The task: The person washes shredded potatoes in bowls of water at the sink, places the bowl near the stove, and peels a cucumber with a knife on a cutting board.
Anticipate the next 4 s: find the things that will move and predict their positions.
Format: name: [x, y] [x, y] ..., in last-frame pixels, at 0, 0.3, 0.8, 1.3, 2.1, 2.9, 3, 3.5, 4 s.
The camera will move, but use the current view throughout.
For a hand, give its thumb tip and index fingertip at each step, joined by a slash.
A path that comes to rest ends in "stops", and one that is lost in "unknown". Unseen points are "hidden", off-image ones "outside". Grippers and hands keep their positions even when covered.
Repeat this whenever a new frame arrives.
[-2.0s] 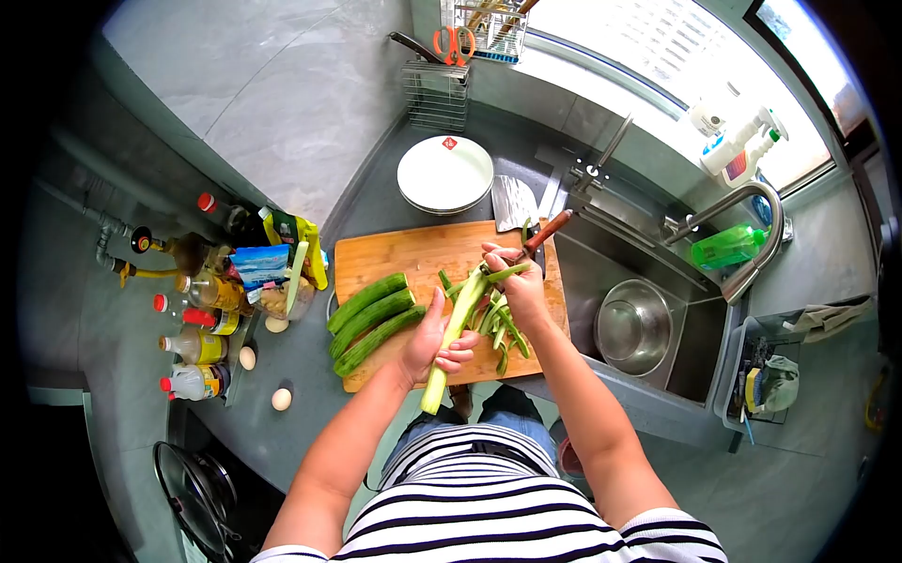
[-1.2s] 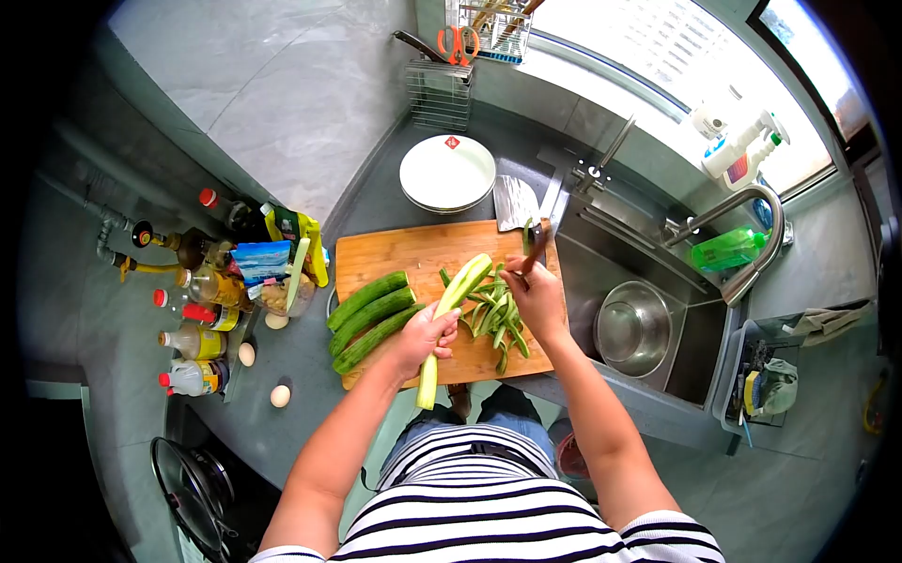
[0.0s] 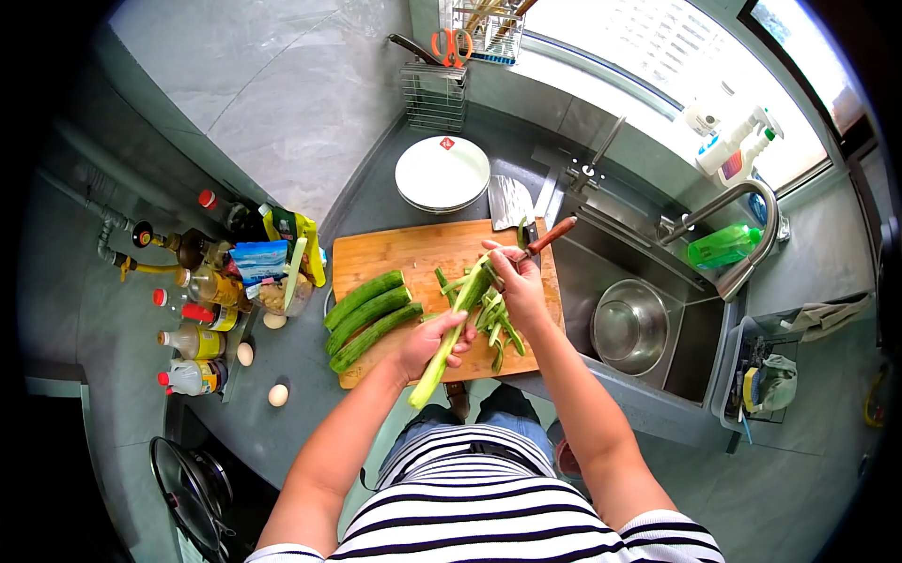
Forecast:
wooden-handled peeler knife: [544, 239] [516, 249] [526, 240] [515, 254] [533, 235] [540, 234] [511, 243] [526, 226] [528, 230]
long pale peeled gourd: [450, 335] [450, 327] [453, 340] [440, 329] [444, 338] [434, 322] [436, 322] [437, 331] [438, 334]
left hand: [466, 321]/[481, 311] [469, 338]/[475, 292] [476, 350]/[483, 300] [458, 349]/[462, 300] [472, 340]/[468, 297] [451, 330]/[454, 302] [453, 330]/[459, 299] [457, 342]/[465, 290] [466, 322]/[466, 295]
right hand: [497, 253]/[494, 254] [464, 289]/[469, 282] [478, 269]/[481, 271] [506, 270]/[512, 263] [484, 255]/[483, 259] [487, 261]/[489, 259] [460, 282]/[462, 277] [474, 251]/[475, 250] [484, 246]/[480, 249]

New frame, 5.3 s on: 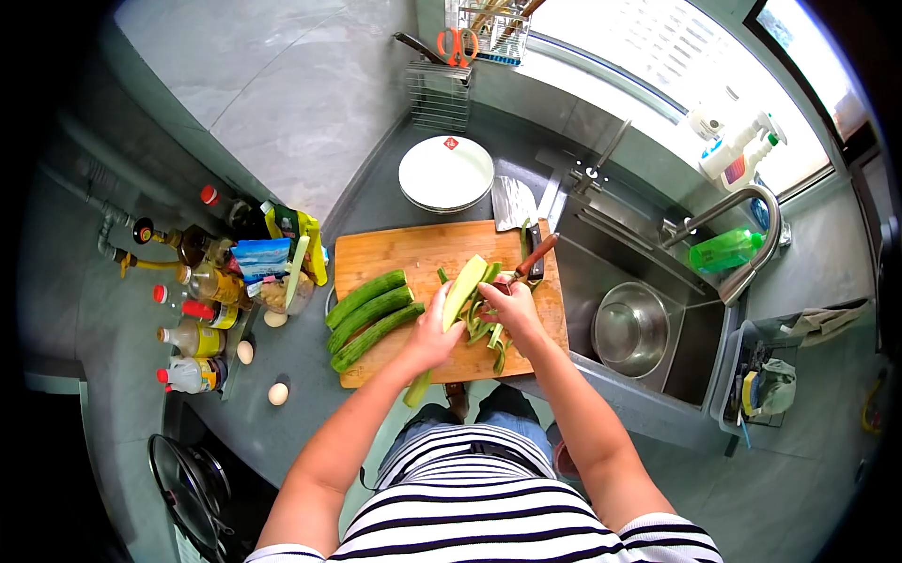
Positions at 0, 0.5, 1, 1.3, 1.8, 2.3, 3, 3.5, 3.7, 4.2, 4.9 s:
wooden-handled peeler knife: [530, 262] [508, 253] [522, 238] [544, 229] [503, 242] [559, 228] [507, 245] [546, 222] [544, 225] [526, 255] [479, 258]
long pale peeled gourd: [444, 325] [446, 334] [445, 346] [446, 339] [443, 341] [443, 336] [444, 333] [443, 332] [440, 325] [448, 316] [369, 264]
left hand: [463, 323]/[449, 281] [470, 341]/[473, 287] [472, 356]/[478, 301] [471, 356]/[470, 306] [476, 346]/[472, 298] [466, 353]/[464, 304] [468, 342]/[476, 294] [461, 352]/[473, 301] [460, 329]/[464, 294] [457, 309]/[469, 290] [381, 267]/[383, 246]
right hand: [480, 284]/[484, 286] [459, 309]/[456, 301] [477, 268]/[473, 269] [496, 256]/[497, 253] [461, 292]/[461, 285] [511, 247]/[510, 250] [460, 287]/[460, 279] [502, 239]/[497, 243] [498, 254]/[499, 256] [473, 307]/[479, 298] [441, 302]/[445, 300]

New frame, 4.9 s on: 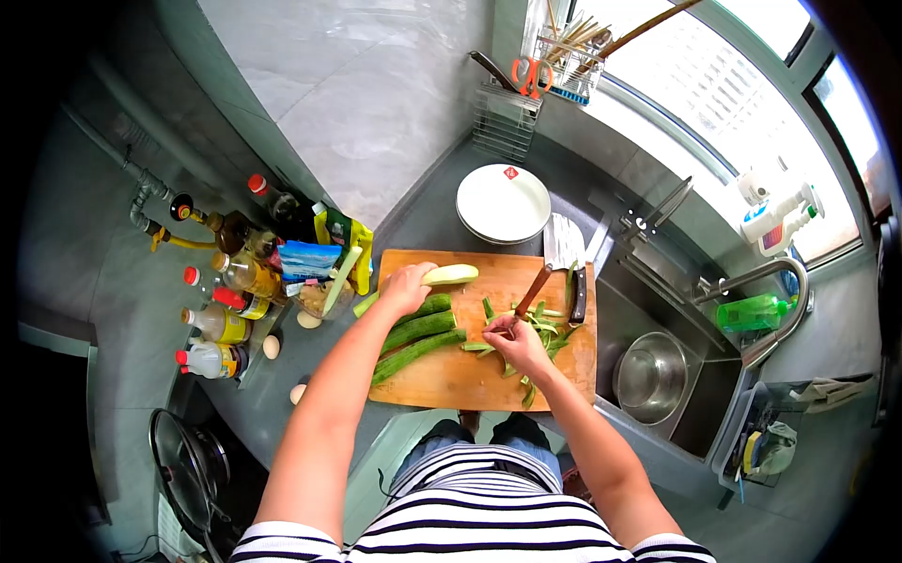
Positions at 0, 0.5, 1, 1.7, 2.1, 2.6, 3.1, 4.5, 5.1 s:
wooden-handled peeler knife: [530, 297] [517, 297] [567, 295] [590, 276] [570, 299] [579, 282] [570, 307] [596, 292] [589, 303]
green cucumber-like gourd: [420, 307] [406, 307] [439, 288] [544, 381] [531, 368] [539, 384] [529, 373] [553, 386] [543, 377]
left hand: [429, 289]/[433, 268] [406, 320]/[400, 303] [439, 297]/[439, 295] [520, 358]/[541, 371] [507, 349]/[526, 362] [524, 359]/[538, 351] [508, 353]/[527, 360] [533, 356]/[554, 371] [517, 347]/[543, 361]
right hand: [487, 335]/[490, 333] [475, 329]/[479, 328] [517, 305]/[513, 309] [547, 303]/[544, 304] [559, 318]/[561, 311] [541, 314]/[539, 315] [558, 325]/[568, 327] [558, 318]/[550, 319] [546, 346]/[543, 339]

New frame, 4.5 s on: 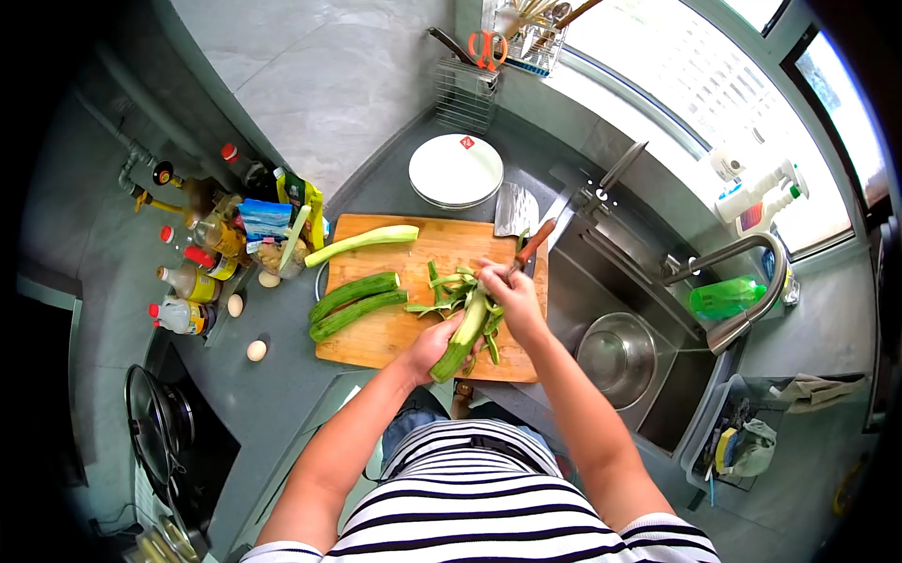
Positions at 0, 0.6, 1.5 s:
green cucumber-like gourd: [462, 336] [453, 325] [445, 331]
left hand: [460, 313]/[481, 330] [443, 303]/[471, 319] [435, 317]/[460, 323]
right hand: [485, 273]/[479, 276] [469, 300]/[467, 294] [490, 268]/[496, 268]

